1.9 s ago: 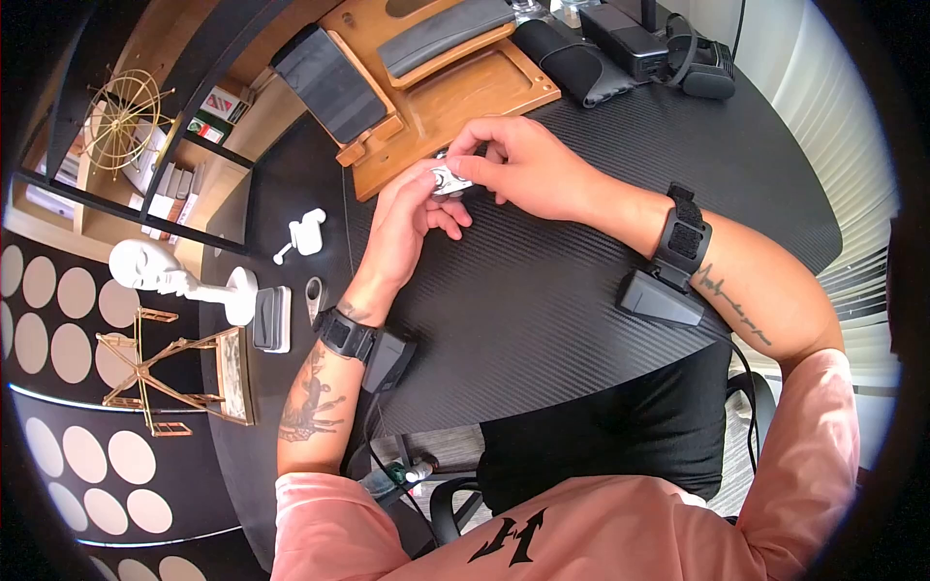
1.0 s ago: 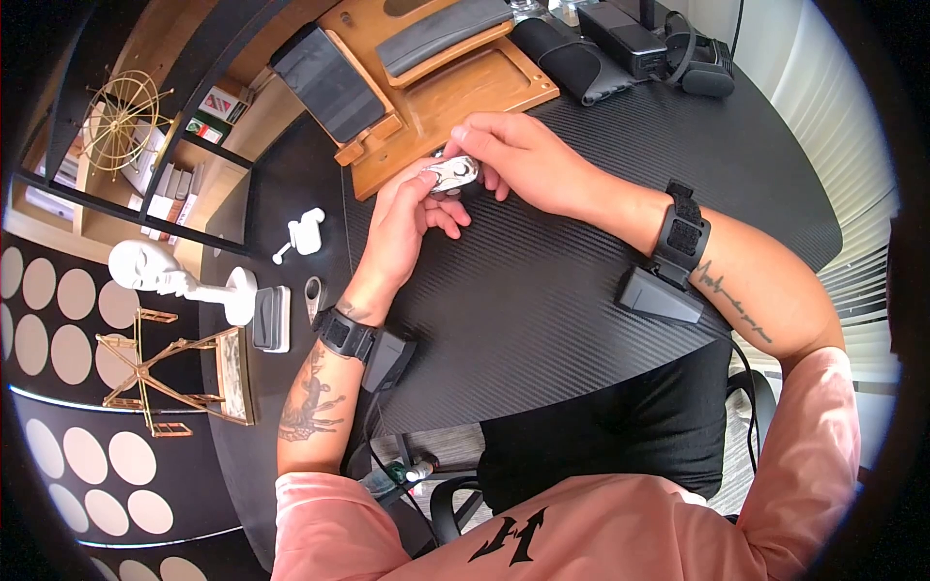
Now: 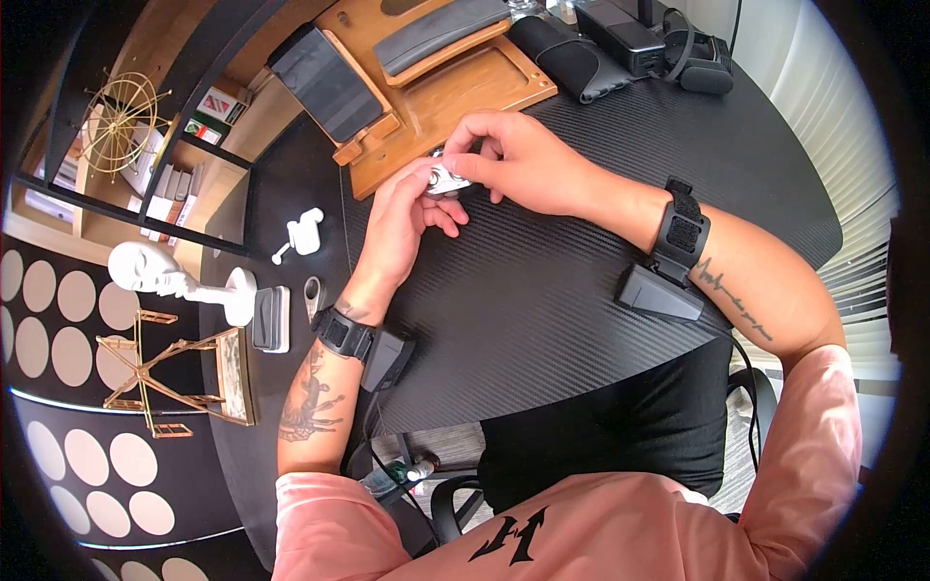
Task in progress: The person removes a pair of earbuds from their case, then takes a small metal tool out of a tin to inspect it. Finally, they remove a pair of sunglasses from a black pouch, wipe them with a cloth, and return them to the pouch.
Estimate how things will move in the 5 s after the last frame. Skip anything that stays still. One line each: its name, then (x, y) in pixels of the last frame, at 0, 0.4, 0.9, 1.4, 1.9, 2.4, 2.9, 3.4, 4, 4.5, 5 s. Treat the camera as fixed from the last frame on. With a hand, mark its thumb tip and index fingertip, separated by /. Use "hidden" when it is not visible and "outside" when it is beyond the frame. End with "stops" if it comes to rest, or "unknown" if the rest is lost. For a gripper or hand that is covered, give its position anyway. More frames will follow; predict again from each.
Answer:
left hand: (419, 163)/(455, 169) (424, 164)/(457, 168) (424, 165)/(456, 168) (404, 155)/(453, 175) (419, 160)/(457, 175) (422, 165)/(457, 175) (419, 164)/(458, 175) (419, 165)/(456, 176) (421, 165)/(458, 177) (421, 164)/(458, 179) (466, 201)/(469, 183)
right hand: (445, 160)/(455, 164) (448, 165)/(451, 163) (448, 171)/(452, 165) (457, 195)/(455, 168) (476, 87)/(451, 155) (460, 112)/(447, 161) (462, 110)/(449, 156) (457, 118)/(448, 160) (455, 135)/(447, 160) (453, 152)/(448, 161) (448, 153)/(450, 166)

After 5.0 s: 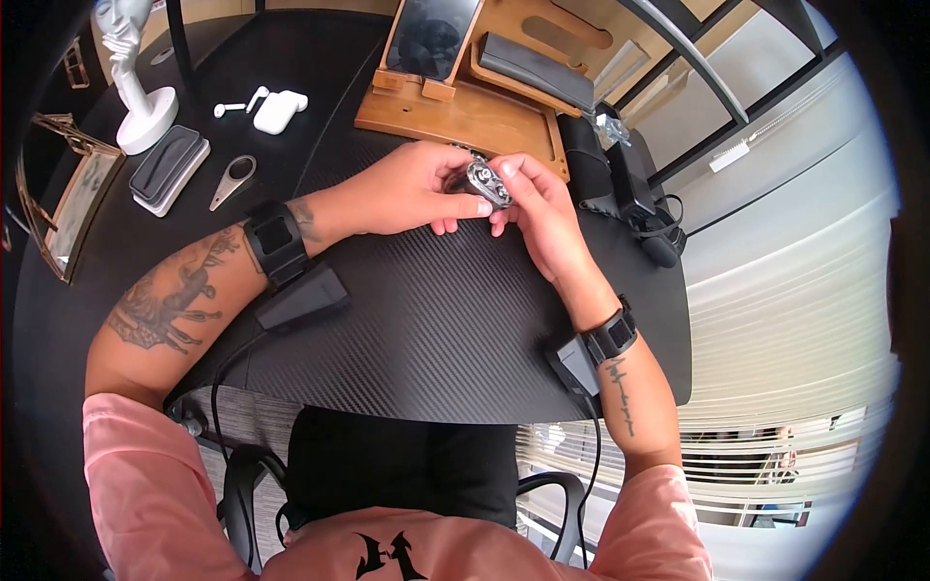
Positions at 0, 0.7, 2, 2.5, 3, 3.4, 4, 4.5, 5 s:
black and silver mini electric shaver body: (482, 184) (479, 185) (482, 183) (485, 166) (482, 171) (483, 172) (478, 173) (481, 170) (563, 109)
left hand: (484, 209)/(485, 196) (483, 211)/(486, 195) (488, 203)/(487, 194) (484, 162)/(485, 161) (478, 169)/(470, 138) (478, 169)/(469, 151) (479, 172)/(468, 155) (481, 170)/(475, 144) (470, 165)/(476, 166)
right hand: (505, 164)/(484, 172) (497, 171)/(486, 176) (509, 181)/(488, 169) (483, 190)/(485, 153) (482, 192)/(485, 158) (481, 194)/(482, 161) (479, 196)/(480, 162) (486, 189)/(485, 159) (592, 103)/(560, 93)

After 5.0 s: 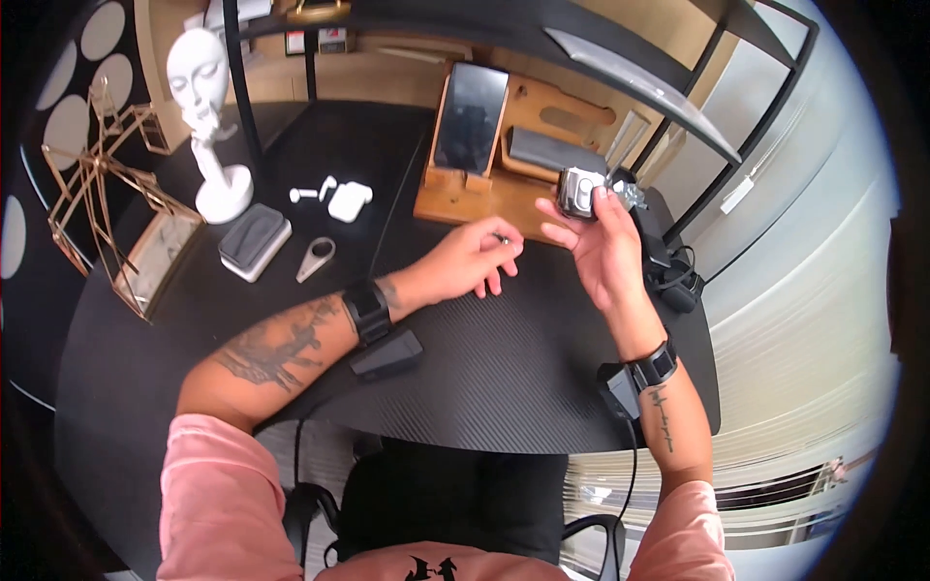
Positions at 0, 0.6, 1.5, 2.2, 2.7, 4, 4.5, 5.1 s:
black and silver mini electric shaver body: (581, 193) (748, 117) (857, 229) (844, 213) (841, 184) (858, 193) (859, 199) (846, 187)
left hand: (515, 246)/(520, 245) (521, 256)/(522, 262) stops
right hand: (602, 185)/(578, 180) (718, 116)/(727, 49) (843, 225)/(876, 185) unknown

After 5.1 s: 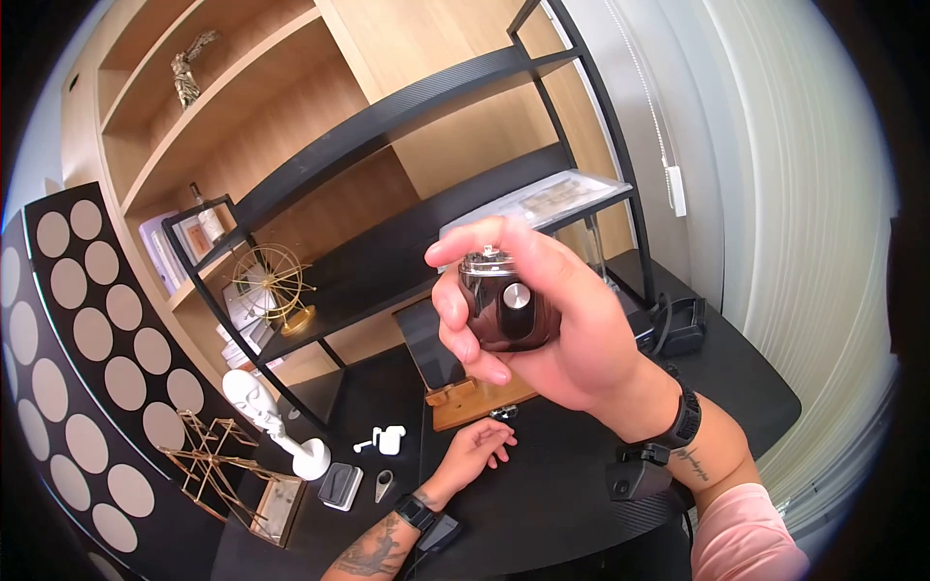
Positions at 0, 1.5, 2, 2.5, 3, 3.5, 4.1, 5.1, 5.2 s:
black and silver mini electric shaver body: (509, 302) (501, 413) stops
left hand: (504, 433)/(511, 433) (490, 416)/(501, 413) (485, 416)/(495, 406) (480, 413)/(496, 416) (485, 418)/(492, 409) (491, 424)/(487, 405) (492, 421)/(492, 407) (496, 424)/(495, 405) (497, 424)/(489, 401)
right hand: (512, 226)/(434, 255) (505, 403)/(498, 409) (508, 408)/(499, 403) (505, 414)/(501, 417) (506, 415)/(499, 411) (502, 419)/(498, 421) (503, 414)/(499, 420) (504, 416)/(502, 410) (504, 411)/(507, 415)

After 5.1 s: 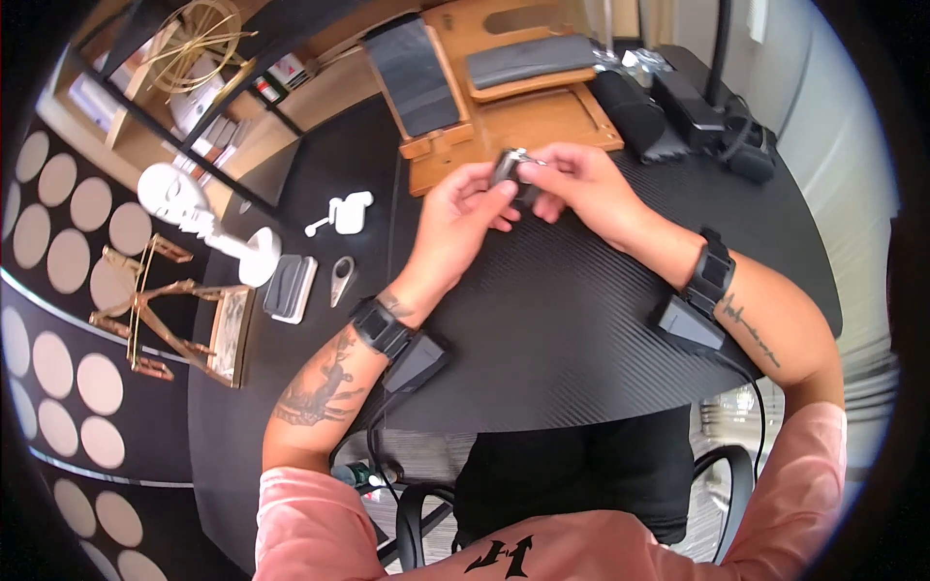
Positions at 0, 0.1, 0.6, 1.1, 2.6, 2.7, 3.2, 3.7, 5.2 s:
black and silver mini electric shaver body: (516, 176) (518, 181) (511, 180) (371, 237) stops
oval metal shaver head cover: hidden hidden hidden (516, 177) (517, 184) (512, 195) stops
left hand: (509, 189)/(506, 163) (509, 190)/(497, 155) (517, 211)/(491, 163) (393, 252)/(358, 232) (523, 201)/(513, 187) (523, 208)/(512, 188) (513, 222)/(513, 185) stops
right hand: (523, 177)/(518, 170) (523, 170)/(523, 179) (526, 158)/(526, 185) (525, 158)/(514, 184) (523, 182)/(521, 185) (523, 194)/(515, 192) (528, 184)/(522, 174) (523, 205)/(523, 199) (522, 202)/(527, 198)

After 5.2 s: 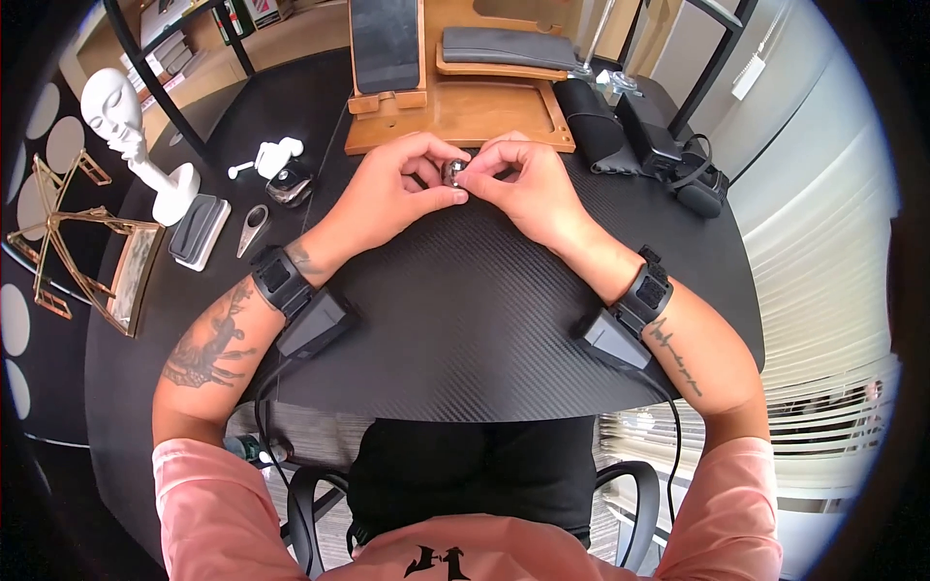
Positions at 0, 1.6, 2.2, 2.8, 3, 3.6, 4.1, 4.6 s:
oval metal shaver head cover: (453, 174) (451, 173) (445, 156) (454, 175) stops
left hand: (454, 199)/(462, 165) (450, 200)/(461, 162) (441, 150)/(461, 140) (450, 163)/(471, 157) stops
right hand: (463, 179)/(469, 178) (466, 180)/(471, 177) (465, 170)/(465, 157) (460, 182)/(465, 171) stops

